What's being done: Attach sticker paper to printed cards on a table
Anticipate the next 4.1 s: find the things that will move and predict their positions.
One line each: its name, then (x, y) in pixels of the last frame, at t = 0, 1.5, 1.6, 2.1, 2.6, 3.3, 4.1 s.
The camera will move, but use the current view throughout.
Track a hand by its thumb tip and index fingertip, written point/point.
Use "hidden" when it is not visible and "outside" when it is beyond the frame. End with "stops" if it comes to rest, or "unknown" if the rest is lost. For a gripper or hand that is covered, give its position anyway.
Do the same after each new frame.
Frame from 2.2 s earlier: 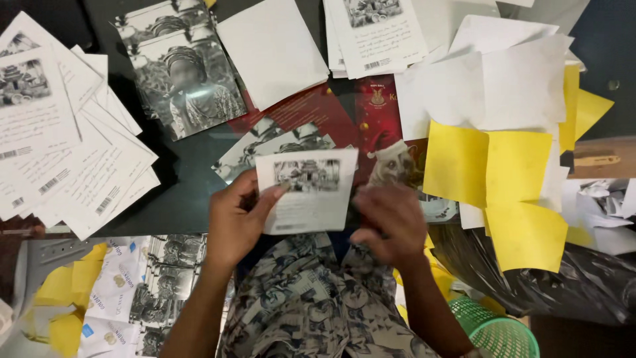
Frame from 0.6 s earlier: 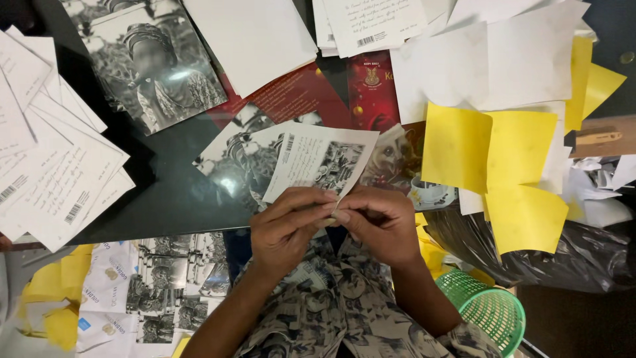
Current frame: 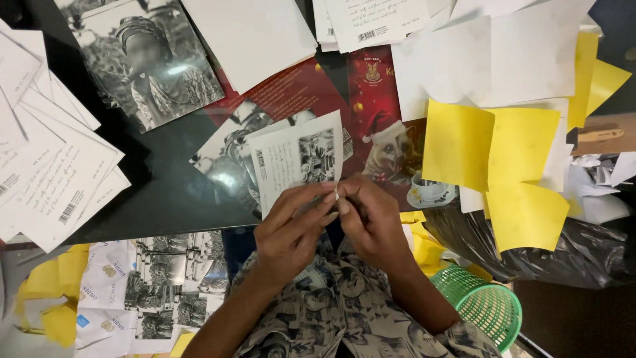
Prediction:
temple picture sticker sheet: (298, 164) (398, 293) (423, 247) (331, 199) (321, 190) (320, 189) (311, 187)
yellow backing sheet: hidden (360, 273) (388, 252) (284, 180) hidden hidden hidden
black-and-white portrait card: (253, 164) (253, 164) (287, 158) (310, 146) hidden hidden hidden
left hand: (329, 210)/(334, 195) (358, 240)/(351, 240) (333, 199)/(338, 180) (293, 178)/(295, 176) (272, 168)/(283, 177) (277, 161)/(282, 172) (267, 163)/(270, 168)
right hand: (342, 199)/(334, 199) (433, 289)/(439, 278) (433, 254)/(447, 222) (368, 181)/(379, 170) (356, 147)/(352, 157) (356, 146)/(360, 164) (364, 121)/(363, 137)

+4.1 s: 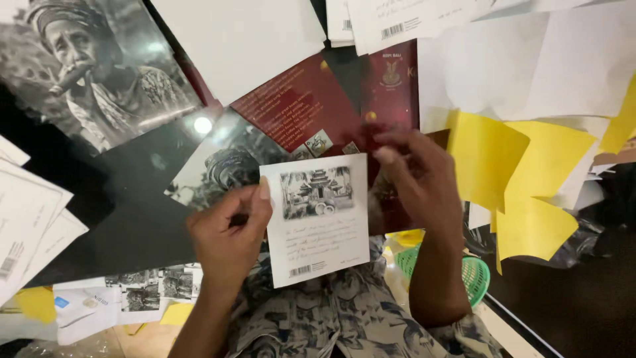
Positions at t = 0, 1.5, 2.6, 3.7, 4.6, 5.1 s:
temple picture sticker sheet: (316, 219) (350, 182) (346, 197) (338, 203) outside outside
yellow backing sheet: hidden (532, 192) (515, 196) stops
black-and-white portrait card: (224, 169) (224, 169) (224, 169) (224, 169) (224, 169) (316, 185)
temple picture sticker sheet: (412, 18) (412, 18) (412, 18) (412, 18) (412, 18) outside
left hand: (263, 191)/(267, 197) (334, 192)/(363, 154) (334, 242)/(297, 178) (333, 243)/(297, 178) outside (324, 250)/(334, 231)
right hand: (382, 143)/(378, 158) (443, 196)/(482, 169) (375, 198)/(367, 172) (358, 134)/(340, 108) outside (534, 11)/(522, 18)

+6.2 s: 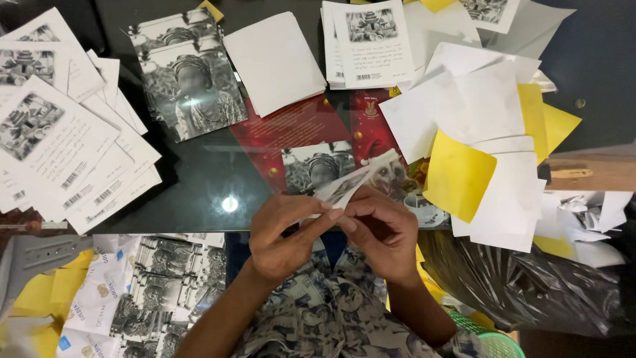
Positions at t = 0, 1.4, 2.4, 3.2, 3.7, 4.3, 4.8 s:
temple picture sticker sheet: (353, 181) (315, 168) (315, 175) (428, 240) (409, 182) (388, 173) (340, 194)
white backing sheet: hidden hidden (343, 197) (449, 265) (362, 190) (346, 187) hidden
left hand: (319, 208)/(344, 208) (323, 212)/(338, 204) (330, 208)/(328, 206) (330, 224)/(335, 215) unknown
right hand: (340, 214)/(341, 222) (340, 207)/(336, 208) (342, 215)/(345, 208) (439, 207)/(449, 204) (415, 174)/(425, 167) (406, 178)/(423, 166) (367, 203)/(406, 183)

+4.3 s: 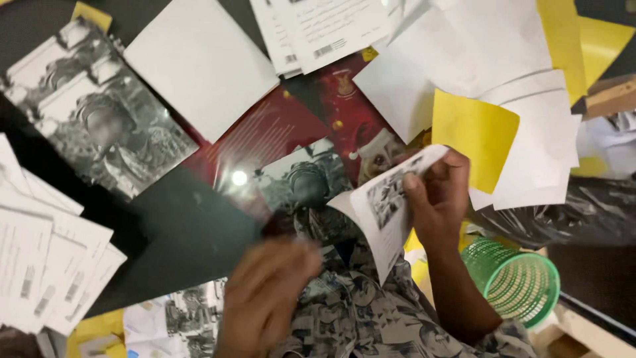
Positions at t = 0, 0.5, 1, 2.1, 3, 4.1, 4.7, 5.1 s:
black-and-white portrait card: (306, 189) (306, 189) (306, 189) (285, 230) hidden hidden hidden (261, 199)
temple picture sticker sheet: (390, 207) (347, 243) (331, 229) (332, 203) (326, 200) (341, 312) (306, 267) (269, 217)
white backing sheet: (343, 204) hidden hidden hidden hidden hidden hidden (286, 232)
left hand: (348, 225)/(363, 179) (316, 234)/(290, 191) (276, 198)/(294, 205) (284, 199)/(284, 205) (284, 207)/(286, 206) (311, 259)/(304, 257) (271, 248)/(267, 234) (288, 239)/(280, 218)
right hand: (411, 180)/(430, 155) (371, 217)/(413, 183) (376, 173)/(372, 182) (354, 163)/(357, 175) (349, 162)/(353, 177) (334, 248)/(336, 241) (378, 196)/(374, 196) (302, 215)/(322, 199)

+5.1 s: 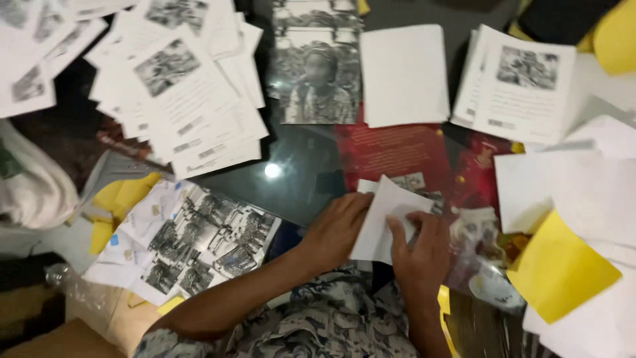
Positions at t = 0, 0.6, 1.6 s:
temple picture sticker sheet: (366, 204) (390, 227) (405, 226)
white backing sheet: (390, 221) (431, 220) (571, 236)
left hand: (365, 231)/(377, 210) (388, 241)/(408, 221) (396, 264)/(411, 216)
right hand: (394, 221)/(415, 221) (441, 210)/(459, 210) (397, 290)/(420, 241)

